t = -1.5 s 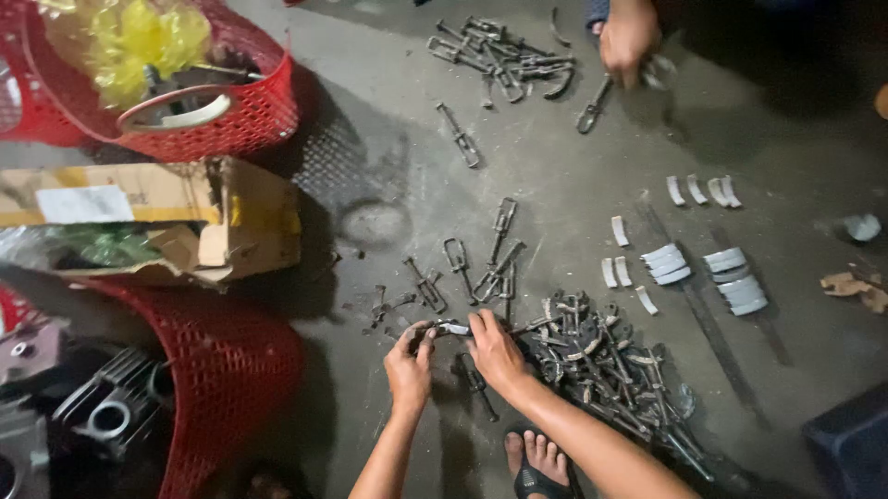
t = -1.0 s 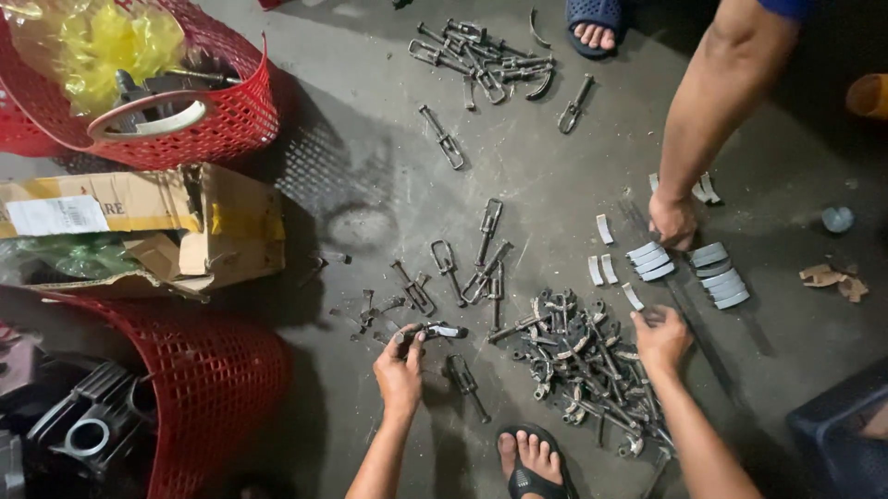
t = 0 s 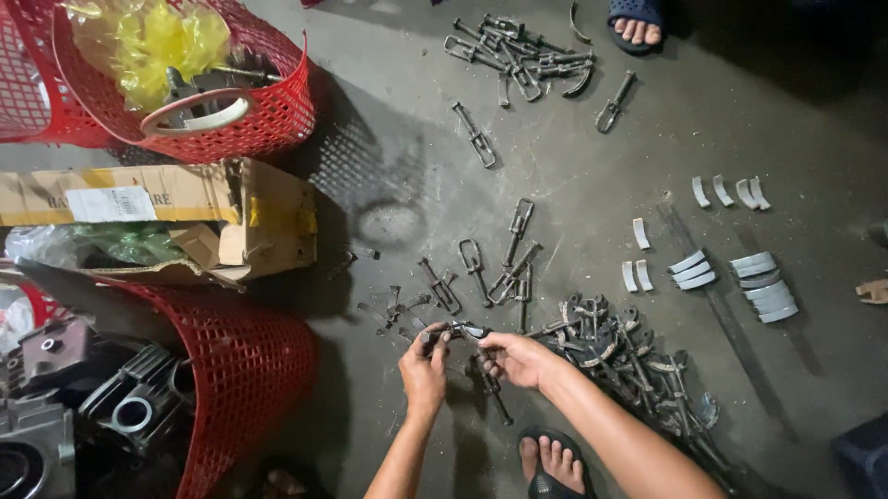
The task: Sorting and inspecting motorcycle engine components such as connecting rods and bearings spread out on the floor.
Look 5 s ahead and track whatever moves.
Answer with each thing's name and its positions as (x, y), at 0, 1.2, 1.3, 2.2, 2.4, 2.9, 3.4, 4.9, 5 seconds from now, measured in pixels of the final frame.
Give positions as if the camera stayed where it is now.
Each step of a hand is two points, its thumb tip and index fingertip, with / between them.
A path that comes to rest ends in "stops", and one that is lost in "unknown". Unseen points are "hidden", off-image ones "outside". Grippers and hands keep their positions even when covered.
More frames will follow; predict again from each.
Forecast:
curved metal shoe with pale lining: (470, 331) (472, 330) (474, 332) (474, 328) (472, 326) (471, 330) (465, 328) (467, 343) (462, 365)
dark metal screw clamp: (436, 337) (440, 332) (441, 333) (442, 332) (440, 331) (442, 332) (446, 333) (491, 355) (479, 386)
left hand: (445, 337)/(443, 328) (448, 331)/(444, 321) (449, 331)/(445, 323) (451, 331)/(445, 323) (450, 330)/(445, 320) (450, 330)/(445, 321) (454, 332)/(449, 316) (471, 345)/(454, 327) (468, 369)/(449, 340)
right hand: (484, 343)/(485, 351) (491, 342)/(497, 335) (489, 342)/(494, 335) (492, 334)/(495, 324) (492, 336)/(497, 328) (492, 344)/(490, 329) (479, 337)/(479, 317) (491, 362)/(499, 345) (499, 381)/(502, 354)

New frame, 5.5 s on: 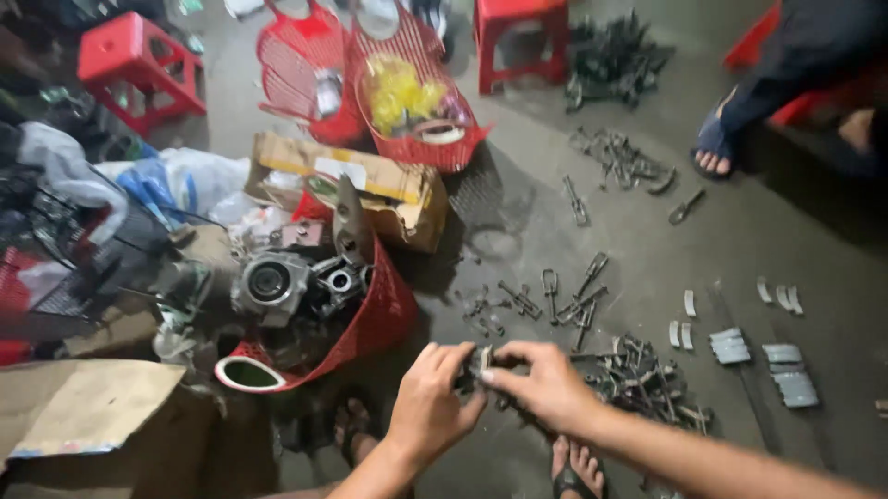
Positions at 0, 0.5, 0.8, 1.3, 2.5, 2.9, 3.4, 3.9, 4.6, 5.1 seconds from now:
curved metal shoe with pale lining: (481, 365) (460, 397) (458, 390) (458, 387) (431, 378) (433, 375) (431, 373) (430, 373) (432, 378) (428, 384)
dark metal screw clamp: (497, 381) (483, 429) (478, 423) (477, 420) (460, 395) (453, 389) stops
left hand: (481, 395)/(470, 347) (454, 421)/(449, 375) (452, 416)/(448, 372) (455, 412)/(449, 368) (430, 398)/(425, 355) (429, 394)/(425, 351) (426, 394)/(423, 350) (425, 394)/(421, 352) (432, 397)/(424, 355) (439, 407)/(423, 365)
right hand: (489, 376)/(490, 368) (471, 394)/(470, 402) (470, 392)/(467, 398) (470, 387)/(468, 396) (470, 416)/(482, 392) (475, 404)/(483, 397) (466, 411)/(474, 385) (475, 402)/(481, 395) (485, 388)/(484, 412) (481, 400)/(483, 404)

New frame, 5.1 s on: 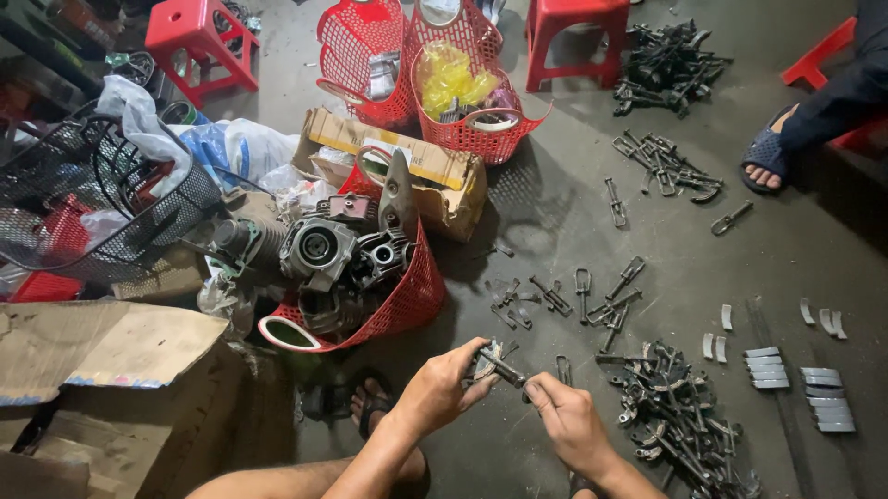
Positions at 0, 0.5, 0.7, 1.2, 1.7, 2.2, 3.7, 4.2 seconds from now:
curved metal shoe with pale lining: (487, 360) (487, 360) (488, 363) (492, 373) (495, 376) (497, 380) (478, 365) (465, 351)
dark metal screw clamp: (508, 373) (508, 373) (509, 375) (510, 387) (511, 393) (514, 400) (496, 382) (497, 357)
left hand: (494, 385)/(485, 342) (494, 385)/(485, 342) (495, 388)/(489, 345) (493, 395)/(488, 355) (495, 400)/(495, 357) (499, 403)/(496, 361) (484, 380)/(488, 330) (475, 360)/(469, 328)
right hand: (533, 387)/(531, 392) (535, 385)/(535, 396) (537, 384)/(537, 406) (514, 420)/(534, 409) (511, 431)/(523, 436) (519, 438)/(530, 439) (515, 403)/(521, 414) (547, 358)/(567, 350)

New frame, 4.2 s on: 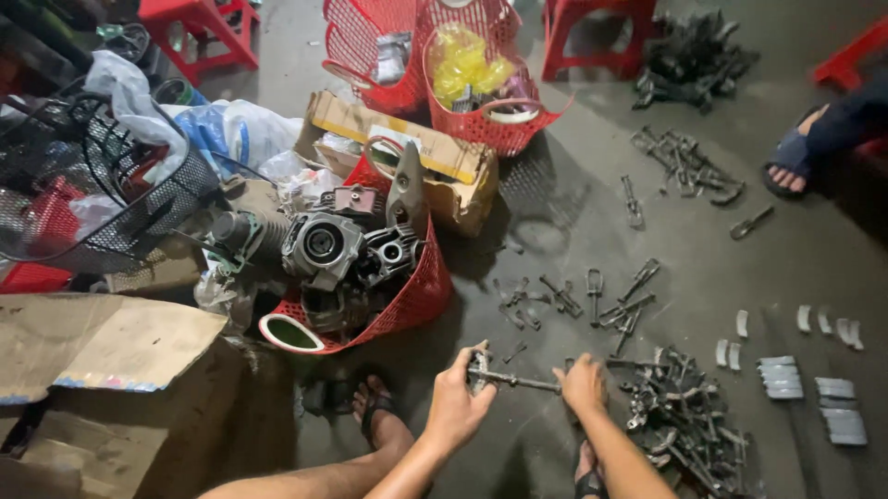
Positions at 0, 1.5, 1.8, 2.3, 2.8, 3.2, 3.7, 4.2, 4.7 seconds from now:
curved metal shoe with pale lining: (479, 371) (502, 405) (505, 413) (510, 423) (510, 423) (509, 420) (509, 411) (504, 391) (506, 379)
dark metal screw clamp: (513, 380) (533, 410) (533, 418) (537, 426) (537, 427) (537, 423) (535, 416) (534, 394) (539, 385)
dark metal screw clamp: (570, 366) (574, 418) (571, 425) (574, 437) (573, 438) (577, 437) (573, 425) (577, 407) (584, 400)
left hand: (489, 382)/(483, 347) (505, 425)/(526, 413) (506, 436)/(528, 424) (506, 443)/(538, 439) (507, 443)/(535, 436) (506, 440)/(528, 433) (513, 435)/(535, 421) (517, 410)/(520, 387) (521, 397)/(522, 378)
right hand: (558, 367)/(579, 360) (542, 408)/(562, 394) (539, 413)/(562, 401) (546, 428)/(565, 411) (542, 425)/(565, 412) (544, 424)/(569, 414) (549, 399)/(568, 405) (559, 375)/(573, 384) (572, 365)/(577, 373)

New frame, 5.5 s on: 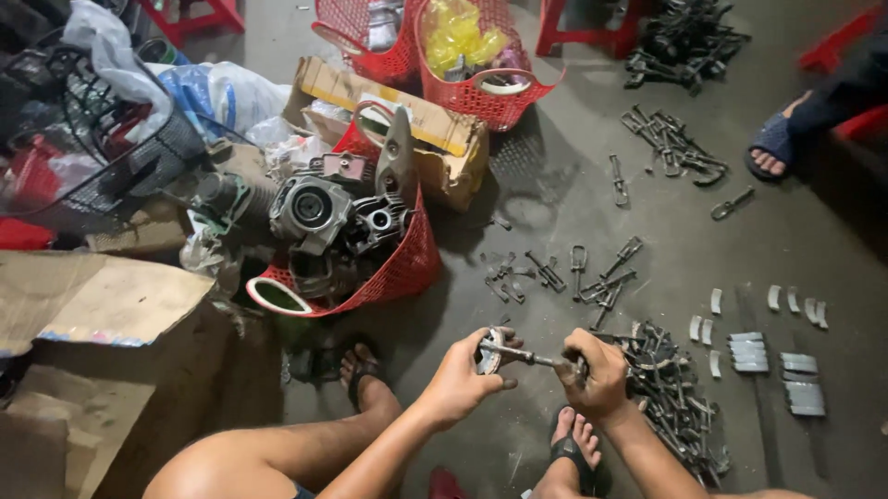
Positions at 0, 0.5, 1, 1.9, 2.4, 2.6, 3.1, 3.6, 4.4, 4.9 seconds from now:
dark metal screw clamp: (524, 356) (513, 356) (508, 355) (739, 429) hidden hidden hidden hidden hidden hidden
dark metal screw clamp: (580, 366) (566, 366) (560, 357) (715, 398) (772, 413) (797, 402) (801, 386) (804, 382) (631, 344) (587, 326)
dark metal screw clamp: (606, 287) (606, 287) (606, 287) (606, 287) (606, 287) (606, 287) (655, 280) (660, 263) (588, 287) (587, 283)
curved pale gray lining: hidden hidden hidden hidden hidden hidden hidden hidden (614, 327) (579, 311)
left hand: (512, 385)/(513, 335) (489, 378)/(489, 322) (480, 368)/(484, 320) (475, 406)/(482, 386) (632, 302)/(632, 293) (635, 297)/(631, 284) (623, 307)/(620, 290) (622, 312)/(616, 288) (557, 298)/(553, 295) (565, 300)/(560, 295)
right hand: (553, 357)/(569, 346) (535, 358)/(557, 349) (541, 350)/(541, 354) (708, 462)/(721, 457) (756, 402)/(768, 414) (791, 398)/(802, 397) (792, 389)/(805, 374) (793, 386)/(808, 372) (622, 343)/(635, 339) (583, 329)/(594, 322)

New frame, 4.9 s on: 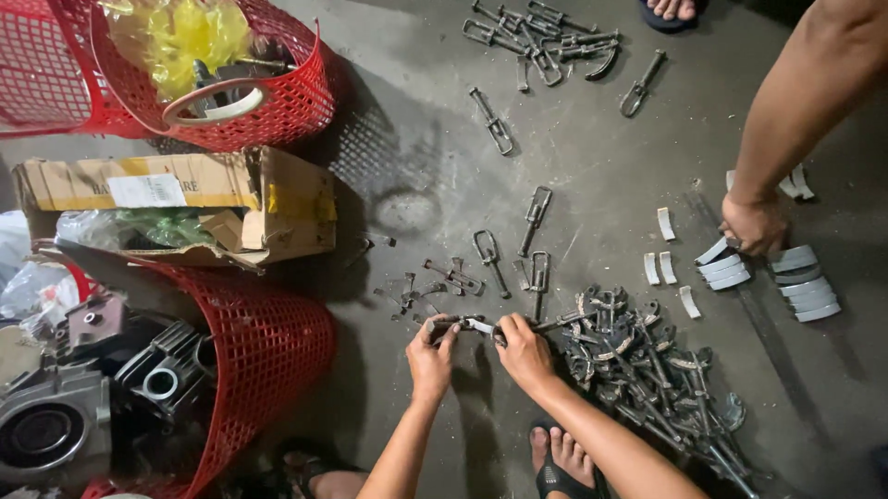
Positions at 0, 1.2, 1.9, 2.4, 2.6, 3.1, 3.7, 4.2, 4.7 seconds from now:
dark metal screw clamp: (499, 337) (713, 322) (513, 373) (514, 366) (509, 362) hidden hidden hidden hidden
right hand: (497, 340)/(505, 328) (689, 319)/(708, 314) (495, 340)/(495, 349) (494, 335)/(495, 344) (491, 333)/(492, 341) (516, 271)/(526, 264) (569, 272)/(568, 252) (518, 266)/(512, 260) (462, 259)/(450, 249)

